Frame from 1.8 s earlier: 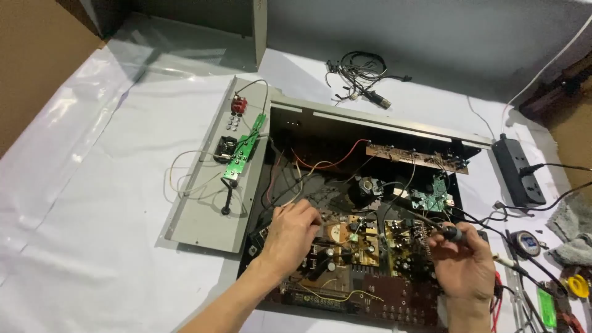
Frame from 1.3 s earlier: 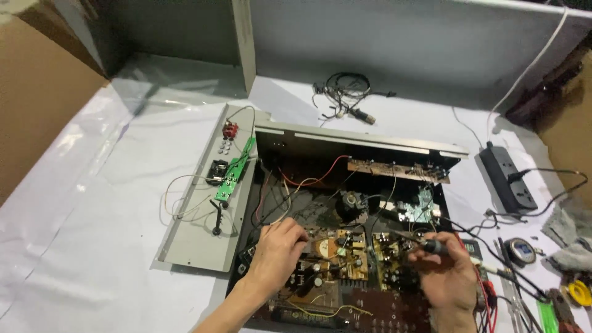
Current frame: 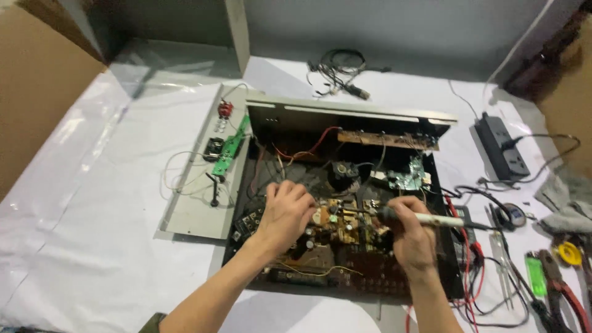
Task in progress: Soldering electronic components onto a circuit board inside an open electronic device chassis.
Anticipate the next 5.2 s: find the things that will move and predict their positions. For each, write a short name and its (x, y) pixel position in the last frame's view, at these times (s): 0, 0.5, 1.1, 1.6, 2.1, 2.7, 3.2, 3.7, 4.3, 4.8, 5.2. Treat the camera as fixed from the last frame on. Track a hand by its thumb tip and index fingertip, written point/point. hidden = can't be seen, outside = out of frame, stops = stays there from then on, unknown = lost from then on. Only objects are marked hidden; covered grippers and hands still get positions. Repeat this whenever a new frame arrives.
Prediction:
white and grey soldering iron: (407, 217) (389, 214) (383, 219) (379, 223) (374, 226) stops
left hand: (313, 208)/(309, 207) (305, 206)/(310, 207) (299, 203)/(308, 210) (304, 202)/(311, 208) (314, 201)/(312, 207) (321, 207)/(319, 203) (302, 207)/(313, 206) (297, 210)/(312, 208) stops
right hand: (399, 206)/(392, 208) (379, 203)/(374, 205) (368, 215)/(369, 208) (363, 217)/(365, 214) (360, 219)/(362, 217) (359, 220)/(363, 219) stops

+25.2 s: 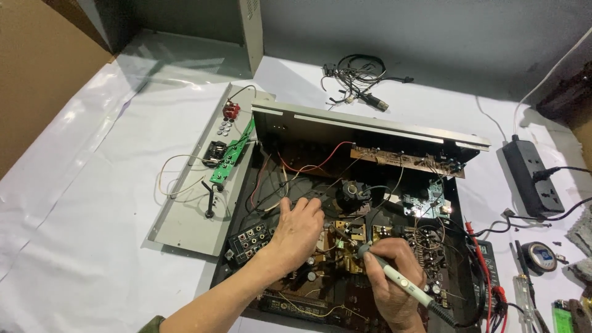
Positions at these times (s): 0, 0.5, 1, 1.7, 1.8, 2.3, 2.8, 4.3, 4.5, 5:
white and grey soldering iron: (383, 266) (379, 269) (380, 273) (380, 273) (380, 274) (380, 273) (379, 272) (375, 278) (376, 277) (371, 280)
left hand: (293, 230)/(311, 234) (294, 228)/(313, 230) (302, 222)/(311, 230) (312, 220)/(312, 227) (313, 220)/(311, 228) (314, 220)/(313, 227) (313, 221)/(313, 228) (301, 223)/(312, 228) stops
right hand: (370, 253)/(371, 253) (365, 253)/(368, 257) (364, 258)/(367, 260) (364, 257)/(369, 260) (364, 257)/(369, 260) (364, 256)/(369, 258) (363, 255)/(369, 259) (360, 259)/(363, 263) (361, 260)/(364, 262) (355, 261)/(358, 268)

